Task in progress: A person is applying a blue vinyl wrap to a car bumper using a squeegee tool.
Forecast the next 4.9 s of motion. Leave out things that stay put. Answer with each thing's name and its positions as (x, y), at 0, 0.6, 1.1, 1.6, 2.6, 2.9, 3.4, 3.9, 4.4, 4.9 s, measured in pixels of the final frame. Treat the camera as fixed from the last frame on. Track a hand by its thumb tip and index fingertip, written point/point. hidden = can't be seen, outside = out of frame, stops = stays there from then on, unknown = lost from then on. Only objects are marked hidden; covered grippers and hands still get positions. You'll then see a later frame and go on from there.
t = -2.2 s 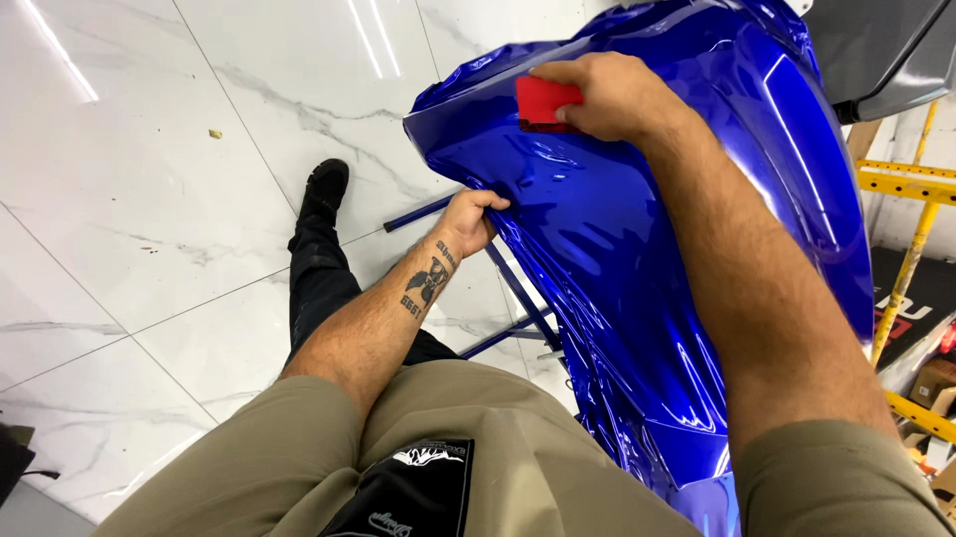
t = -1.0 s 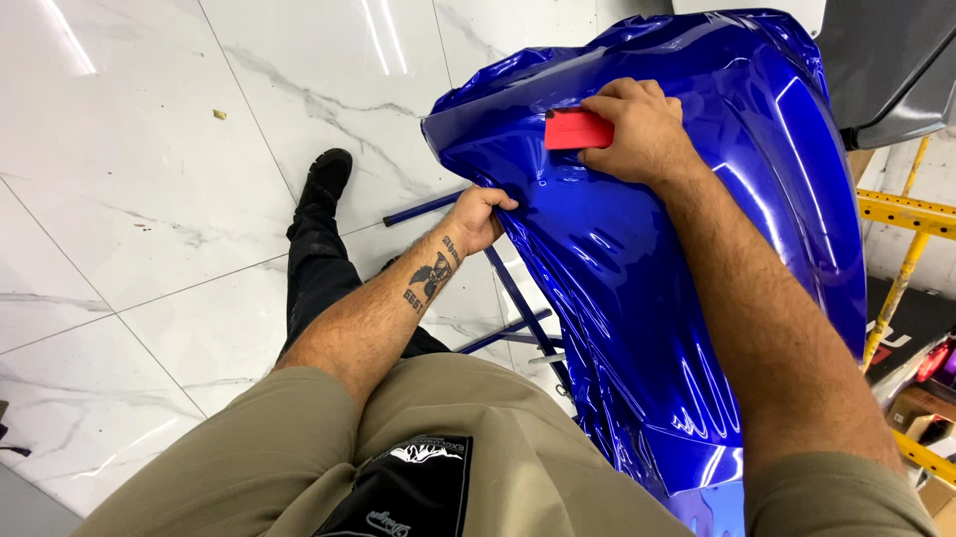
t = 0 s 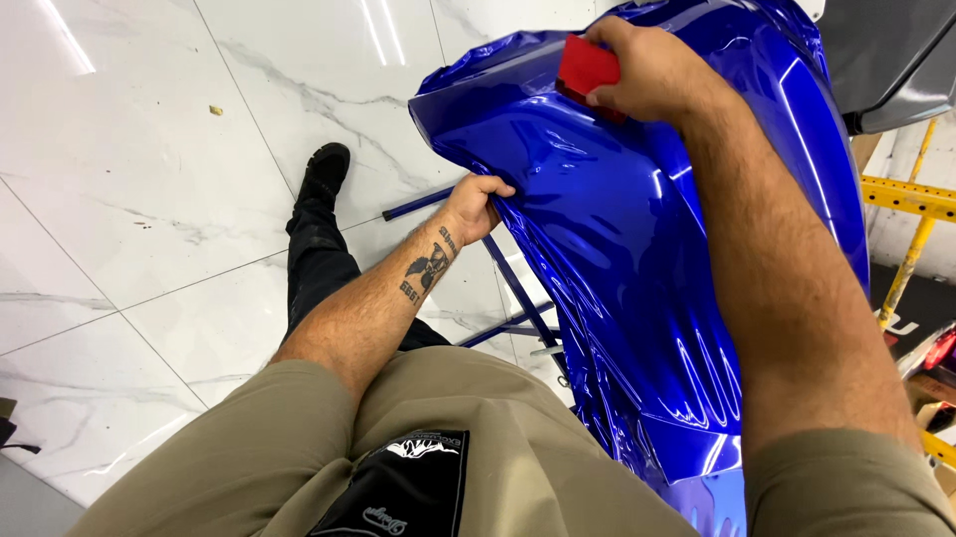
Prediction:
red squeegee: (589, 75) (569, 97) (569, 116) (583, 65) (645, 205) (718, 231) (669, 204) (698, 222) (695, 287) (841, 338)
glossy blue vinyl wrap sheet: (660, 246) (658, 239) (657, 241) (659, 242) (678, 278) (682, 281) (683, 319) (694, 341) (699, 366) (733, 400)
left hand: (510, 194)/(522, 181) (512, 186)/(519, 183) (510, 186)/(517, 181) (519, 185)/(526, 171) (515, 197)/(521, 170) (516, 177)/(519, 170) (551, 267)/(545, 261) (550, 266)/(539, 267) (547, 267)/(541, 267) (515, 280)/(512, 248)
right hand: (595, 100)/(596, 53) (593, 126)/(563, 58) (574, 144)/(569, 92) (583, 91)/(596, 51) (652, 233)/(659, 209) (722, 255)/(725, 231) (680, 228)/(695, 213) (699, 244)/(709, 211) (705, 308)/(692, 262) (818, 357)/(852, 327)

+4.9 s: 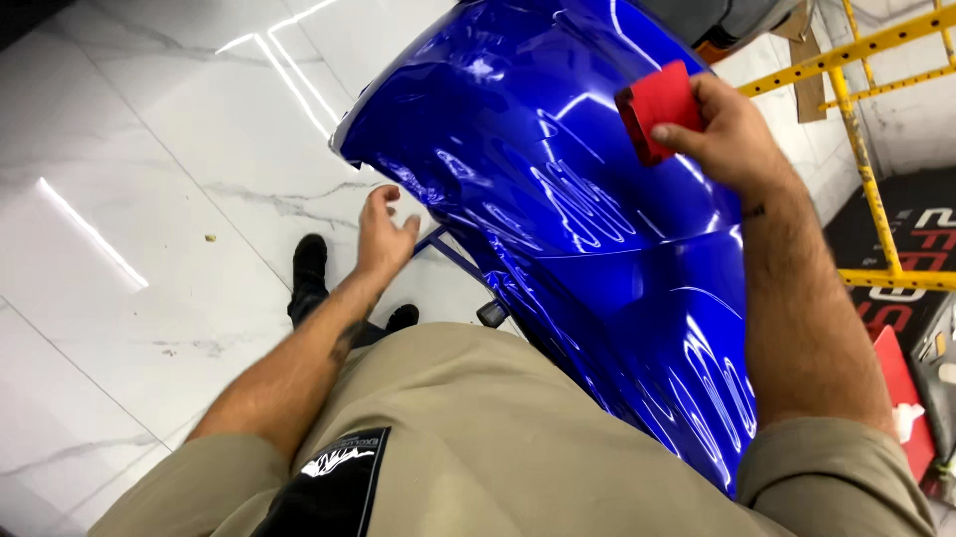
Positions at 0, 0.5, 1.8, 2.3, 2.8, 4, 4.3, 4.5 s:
red squeegee: (660, 112) (575, 117) (592, 153) (541, 139) (569, 165) (606, 144) (625, 193) (639, 204)
left hand: (415, 212)/(406, 188) (477, 233)/(517, 211) (450, 241)/(512, 216) (448, 239)/(509, 215) (445, 240)/(509, 214) (442, 236)/(507, 211) stops
right hand: (654, 137)/(665, 100) (577, 136)/(579, 108) (601, 164)/(591, 123) (551, 152)/(540, 118) (585, 174)/(562, 139) (617, 160)/(612, 122) (637, 201)/(627, 162) (651, 211)/(645, 172)

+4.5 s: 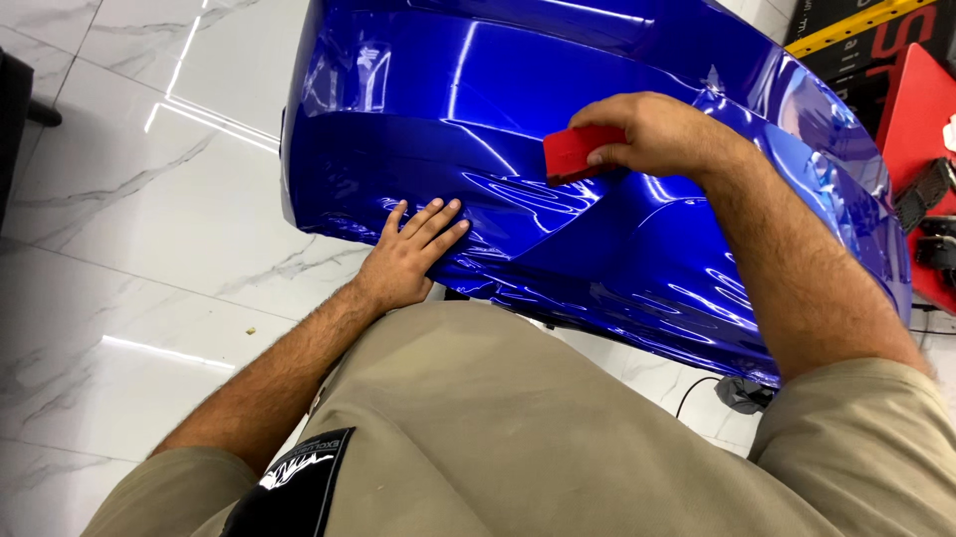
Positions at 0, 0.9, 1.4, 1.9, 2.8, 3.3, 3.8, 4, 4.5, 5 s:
red squeegee: (581, 152) (542, 123) (507, 171) (523, 158) (569, 157) (718, 140) (568, 261) (510, 247) (357, 167) (374, 173)
left hand: (420, 268)/(464, 223) (418, 269)/(465, 222) (421, 269)/(467, 222) (420, 268)/(464, 223) (414, 265)/(465, 220) (445, 290)/(470, 225) (531, 265)/(546, 227) (501, 234)/(509, 227) (356, 148)/(366, 152) (374, 153)/(383, 157)
right hand: (595, 154)/(571, 116) (551, 141)/(538, 97) (525, 178)/(497, 153) (538, 164)/(513, 129) (587, 157)/(562, 121) (708, 160)/(731, 121) (574, 263)/(587, 259) (572, 238)/(581, 229) (589, 238)/(595, 224) (617, 199)/(619, 220)

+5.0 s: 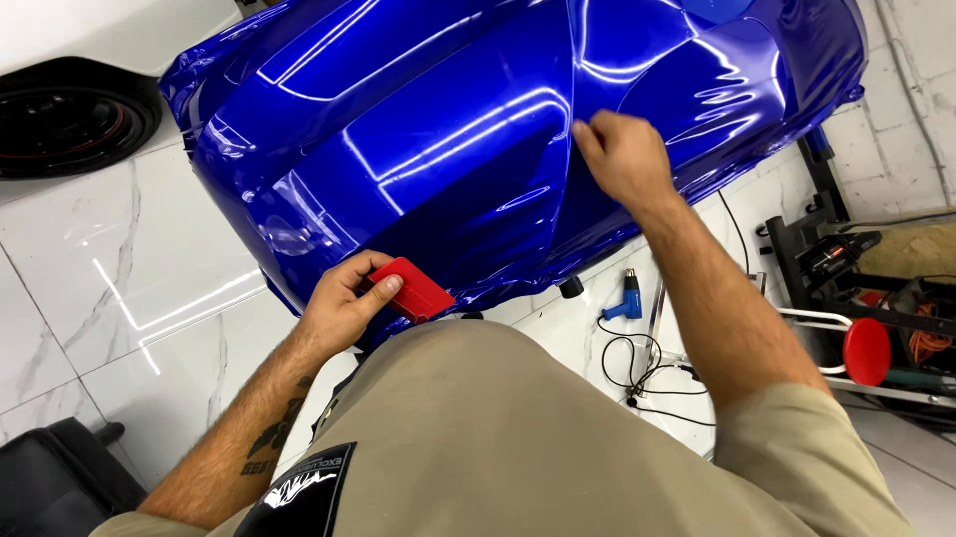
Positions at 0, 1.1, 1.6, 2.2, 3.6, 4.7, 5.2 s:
red squeegee: (411, 289) (376, 279) (510, 277) (588, 150) (587, 133) (633, 135) (585, 150)
left hand: (399, 278)/(403, 272) (369, 266)/(374, 261) (493, 248)/(497, 232) (495, 193)/(515, 164) (486, 188)/(508, 173) (477, 191)/(508, 168) (476, 191)/(507, 169)
right hand: (573, 133)/(585, 144) (554, 211)/(561, 232) (494, 281)/(510, 273) (574, 163)/(595, 156) (582, 148)/(598, 151) (613, 133)/(629, 135) (574, 148)/(593, 143)

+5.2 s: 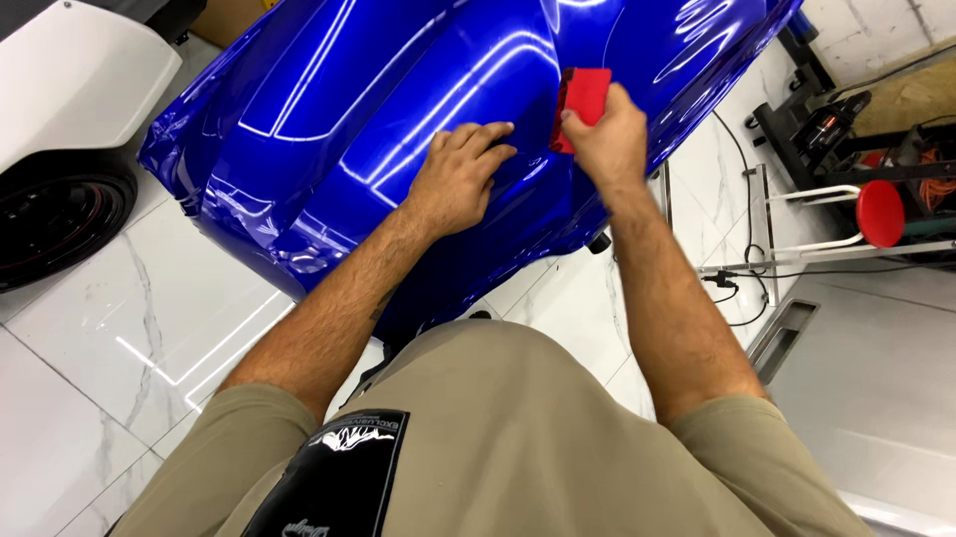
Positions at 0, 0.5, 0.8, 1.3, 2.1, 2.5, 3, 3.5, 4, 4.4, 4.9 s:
red squeegee: (581, 109) (686, 207) (686, 247) (683, 268) (674, 290) (662, 279) (674, 297) (671, 288) (656, 268) (610, 223) (574, 127)
left hand: (486, 181)/(511, 151) (534, 141)/(557, 120) (529, 160)/(548, 151) (532, 143)/(553, 131) (509, 165)/(519, 144) (528, 164)/(534, 129) (531, 170)/(533, 121) (551, 148)/(564, 93) (542, 150)/(547, 116) (539, 163)/(545, 137) (524, 167)/(549, 150)
right hand: (570, 110)/(587, 100) (678, 198)/(690, 192) (679, 239)/(685, 237) (677, 260)/(684, 257) (669, 281)/(676, 276) (656, 275)/(664, 264) (667, 291)/(676, 281) (666, 284)/(674, 273) (647, 265)/(651, 256) (602, 220)/(611, 213) (567, 140)/(590, 132)

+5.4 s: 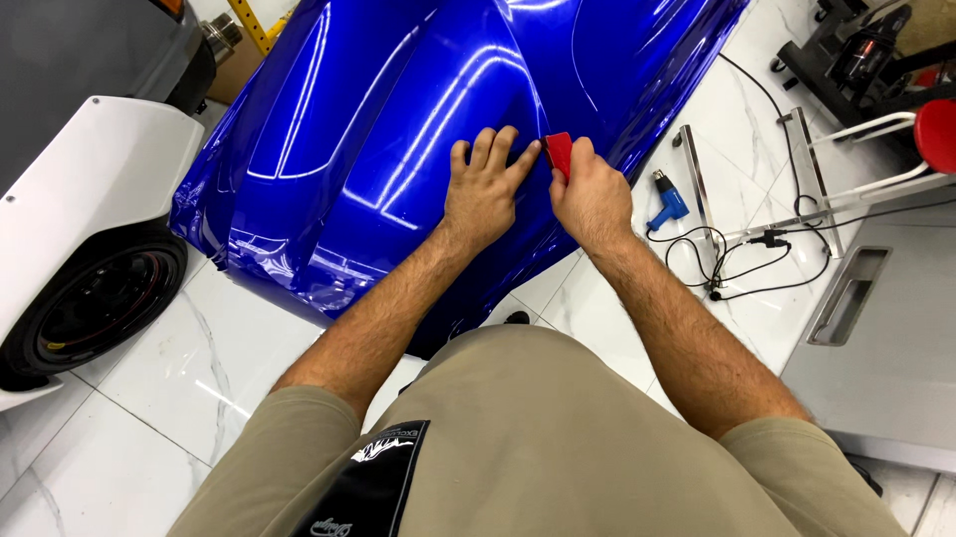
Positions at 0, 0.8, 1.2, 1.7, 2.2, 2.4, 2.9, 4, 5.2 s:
red squeegee: (560, 157) (629, 220) (622, 202) (619, 203) (627, 218) (634, 223) (613, 226) (629, 244) (630, 243)
left hand: (503, 176)/(535, 146) (545, 164)/(527, 133) (532, 150)/(533, 141) (538, 159)/(525, 134) (515, 174)/(502, 156) (497, 190)/(485, 176) (515, 167)/(503, 154) (511, 159)/(493, 137) (528, 201)/(546, 159)
right hand: (556, 174)/(573, 166) (619, 224)/(632, 215) (613, 206)/(625, 190) (611, 207)/(623, 195) (618, 220)/(630, 210) (623, 226)/(636, 218) (606, 229)/(615, 217) (619, 244)/(627, 232) (628, 245)/(638, 245)

